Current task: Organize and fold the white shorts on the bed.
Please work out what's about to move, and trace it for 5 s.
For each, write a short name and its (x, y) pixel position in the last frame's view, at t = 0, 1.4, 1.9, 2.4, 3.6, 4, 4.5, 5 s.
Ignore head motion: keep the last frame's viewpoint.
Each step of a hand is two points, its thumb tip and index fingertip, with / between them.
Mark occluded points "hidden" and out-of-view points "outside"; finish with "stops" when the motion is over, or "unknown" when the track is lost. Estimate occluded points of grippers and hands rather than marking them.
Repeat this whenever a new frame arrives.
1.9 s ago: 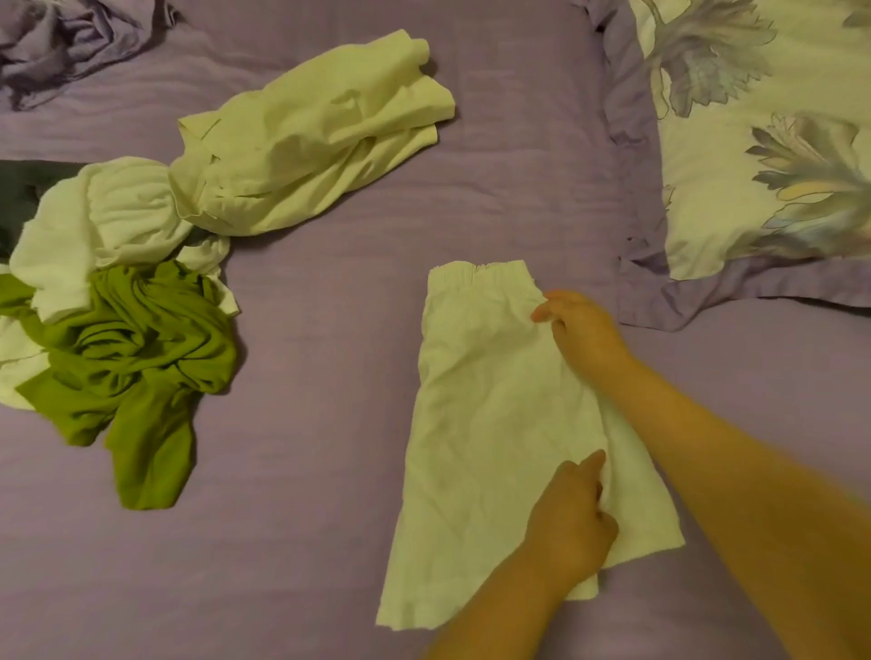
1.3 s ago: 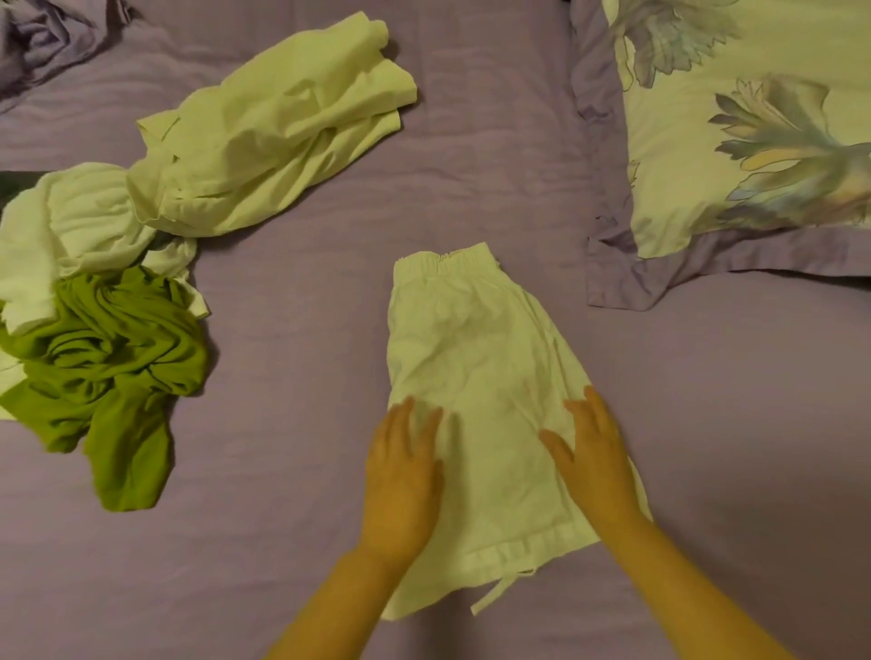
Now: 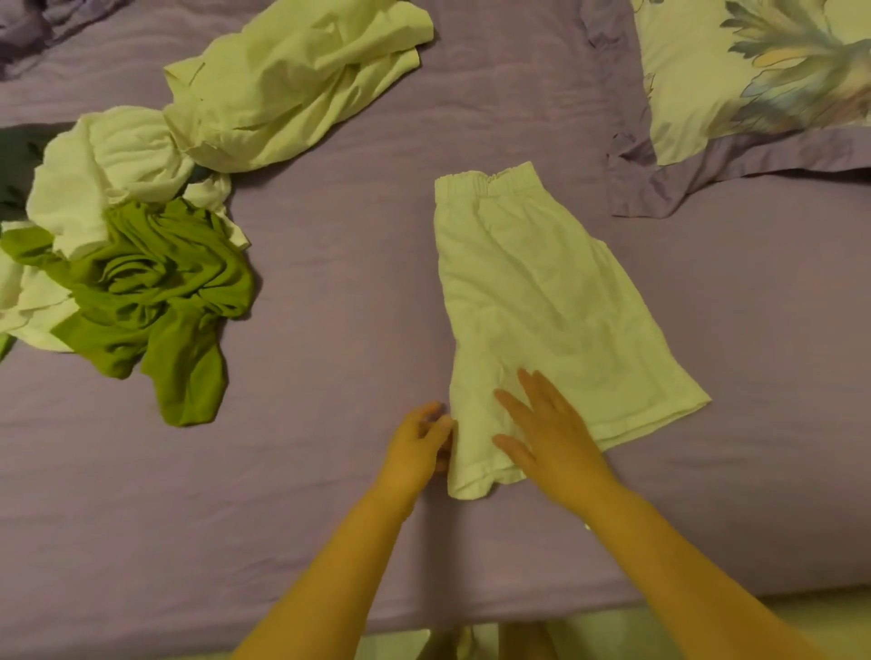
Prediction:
white elastic-waist drawstring shorts: (544, 333) (541, 320) (532, 329) (529, 330) (521, 363) stops
left hand: (448, 418)/(445, 407) (488, 443)/(466, 404) (431, 425)/(444, 414) (465, 416)/(430, 394) (389, 411)/(385, 430) (388, 438)/(360, 402) (520, 368)/(501, 327) (508, 288)/(496, 248)
right hand: (493, 435)/(495, 384) (549, 348)/(546, 349) (506, 409)/(501, 408) (645, 387)/(662, 366) (612, 442)/(633, 464) (633, 432)/(633, 388) (530, 371)/(536, 326) (522, 287)/(518, 253)

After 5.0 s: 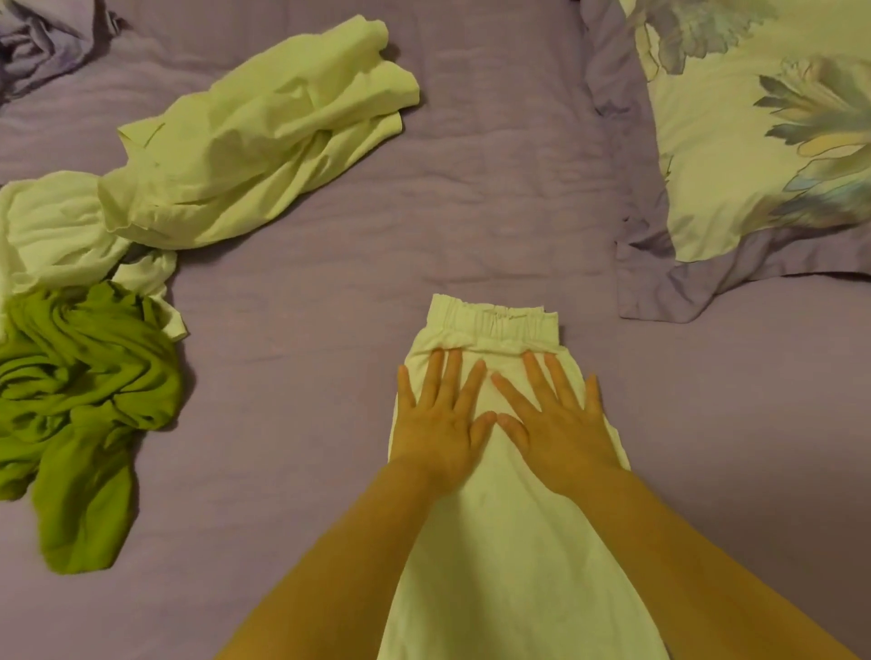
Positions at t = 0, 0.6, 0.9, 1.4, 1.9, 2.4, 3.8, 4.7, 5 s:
white elastic-waist drawstring shorts: (504, 490) (505, 493) (506, 536) (504, 581) (507, 616) (503, 608) (533, 331) (517, 264) (532, 258)
left hand: (489, 409)/(475, 358) (466, 326)/(430, 268) (475, 363)/(445, 275) outside/(507, 626) outside (499, 656)/(480, 536) (460, 282)/(431, 279) (499, 271)/(491, 235) (349, 208)/(344, 170)
right hand: (505, 415)/(503, 365) (520, 338)/(535, 289) (529, 375)/(534, 328) outside outside (537, 647)/(538, 573) (621, 311)/(657, 260) (524, 267)/(537, 216) (414, 229)/(424, 176)

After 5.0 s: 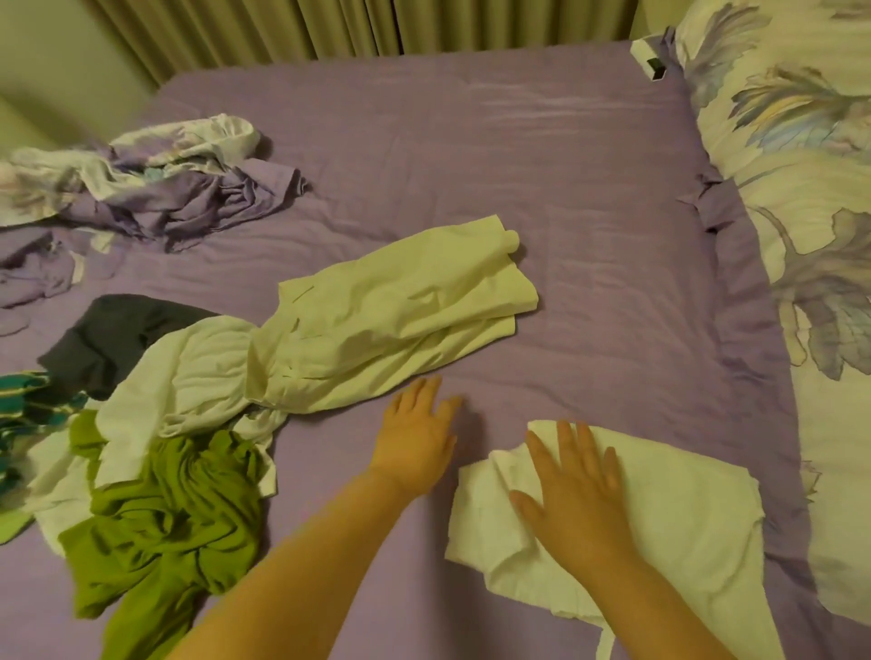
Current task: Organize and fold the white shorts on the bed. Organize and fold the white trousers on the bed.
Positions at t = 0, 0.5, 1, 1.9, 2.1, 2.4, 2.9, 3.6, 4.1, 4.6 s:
off-white buttoned trouser shorts: (392, 316) (390, 312) (301, 385) hidden hidden hidden hidden hidden hidden hidden
left hand: (450, 427)/(454, 386) (338, 354)/(334, 359) (213, 222)/(205, 230) unknown
right hand: (510, 480)/(530, 420) (426, 459)/(436, 402) (110, 468)/(244, 281) unknown

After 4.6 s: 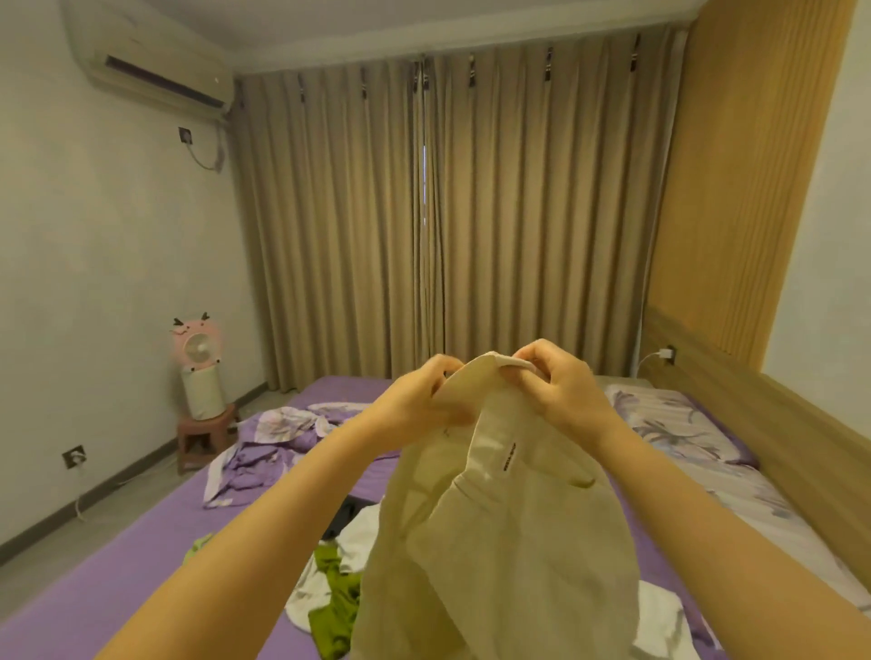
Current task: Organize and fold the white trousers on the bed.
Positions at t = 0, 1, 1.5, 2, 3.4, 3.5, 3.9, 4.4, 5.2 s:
off-white buttoned trouser shorts: (501, 531) (529, 534) (565, 551) (573, 519) outside outside outside outside outside
left hand: (473, 412)/(467, 384) (458, 383)/(451, 409) (460, 442)/(479, 374) (505, 406)/(511, 353) (460, 558)/(457, 555) (465, 591)/(458, 576) (469, 628)/(473, 605) outside outside
right hand: (502, 365)/(509, 372) (623, 464)/(644, 456) (661, 416)/(684, 426) (685, 407)/(700, 417) (630, 609)/(631, 597) (620, 653)/(619, 638) outside/(592, 657) outside outside/(551, 659)

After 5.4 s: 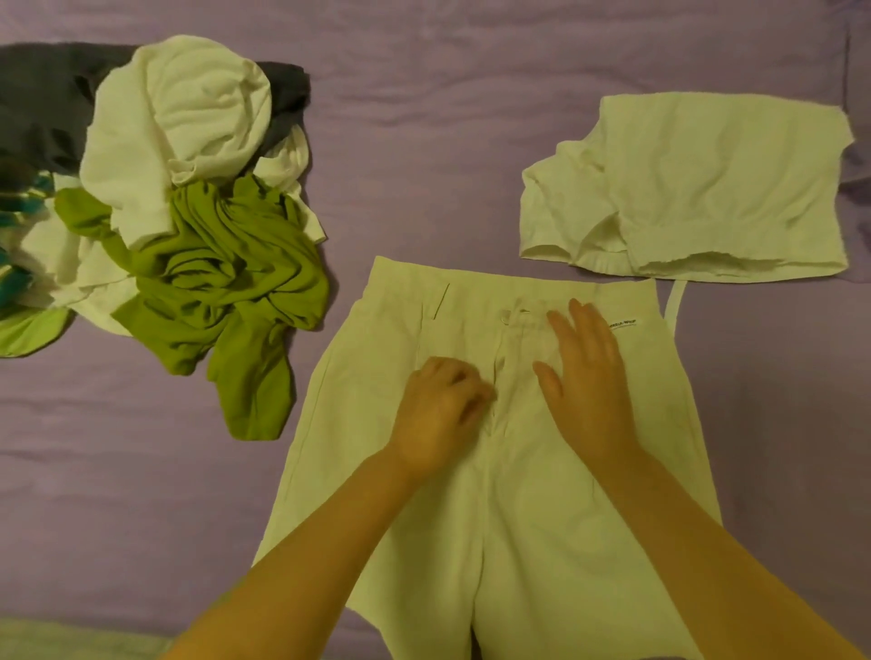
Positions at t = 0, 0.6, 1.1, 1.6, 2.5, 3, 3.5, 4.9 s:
left hand: (486, 402)/(486, 397) (491, 432)/(502, 426) (494, 423)/(495, 405) (488, 417)/(489, 414) (504, 310)/(502, 314) (485, 305)/(495, 292) (505, 301)/(496, 299) (520, 304)/(521, 279)
right hand: (538, 361)/(551, 314) (493, 452)/(537, 393) (497, 445)/(524, 391) (494, 430)/(536, 373) (488, 421)/(530, 362) (502, 402)/(525, 347) (523, 312)/(519, 306) (514, 316)/(520, 293)

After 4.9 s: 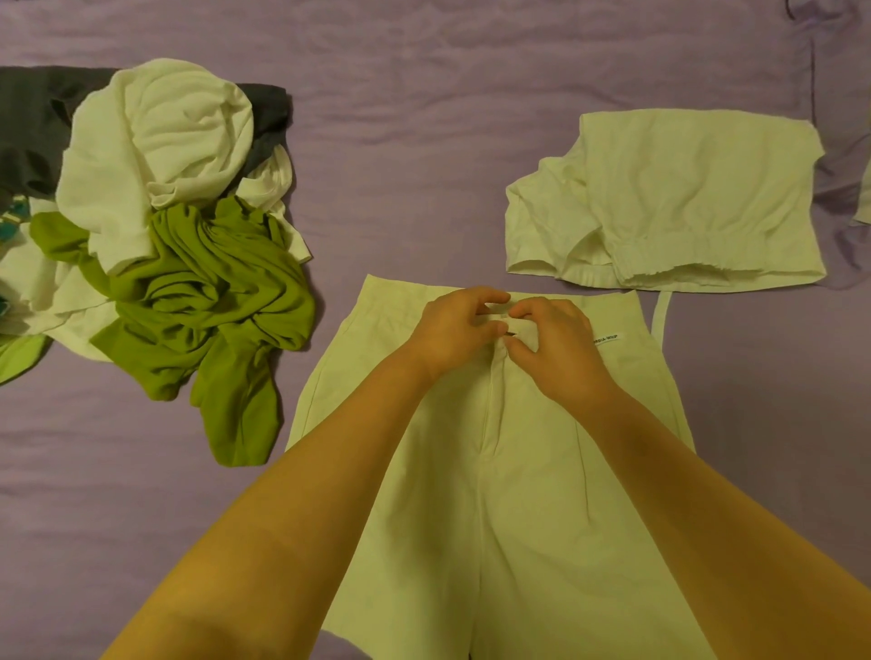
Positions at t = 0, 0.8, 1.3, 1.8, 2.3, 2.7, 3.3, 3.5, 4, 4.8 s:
off-white buttoned trouser shorts: (490, 483) (492, 480) (494, 491) (494, 491) (494, 491) (473, 545) (558, 570) (590, 538) (584, 504) (581, 493)
left hand: (508, 319)/(509, 293) (518, 341)/(513, 286) (485, 332)/(495, 289) (440, 406)/(424, 343) (346, 442)/(294, 391) (344, 489)/(344, 432) (507, 657)/outside (644, 647)/(673, 628) (703, 596)/(706, 541) (653, 443)/(650, 374)
right hand: (503, 331)/(509, 307) (518, 318)/(512, 316) (534, 330)/(538, 299) (460, 436)/(476, 369) (419, 478)/(424, 412) (318, 413)/(331, 351) (562, 436)/(531, 383) (647, 462)/(619, 413) (674, 440)/(670, 384) (661, 484)/(670, 476)

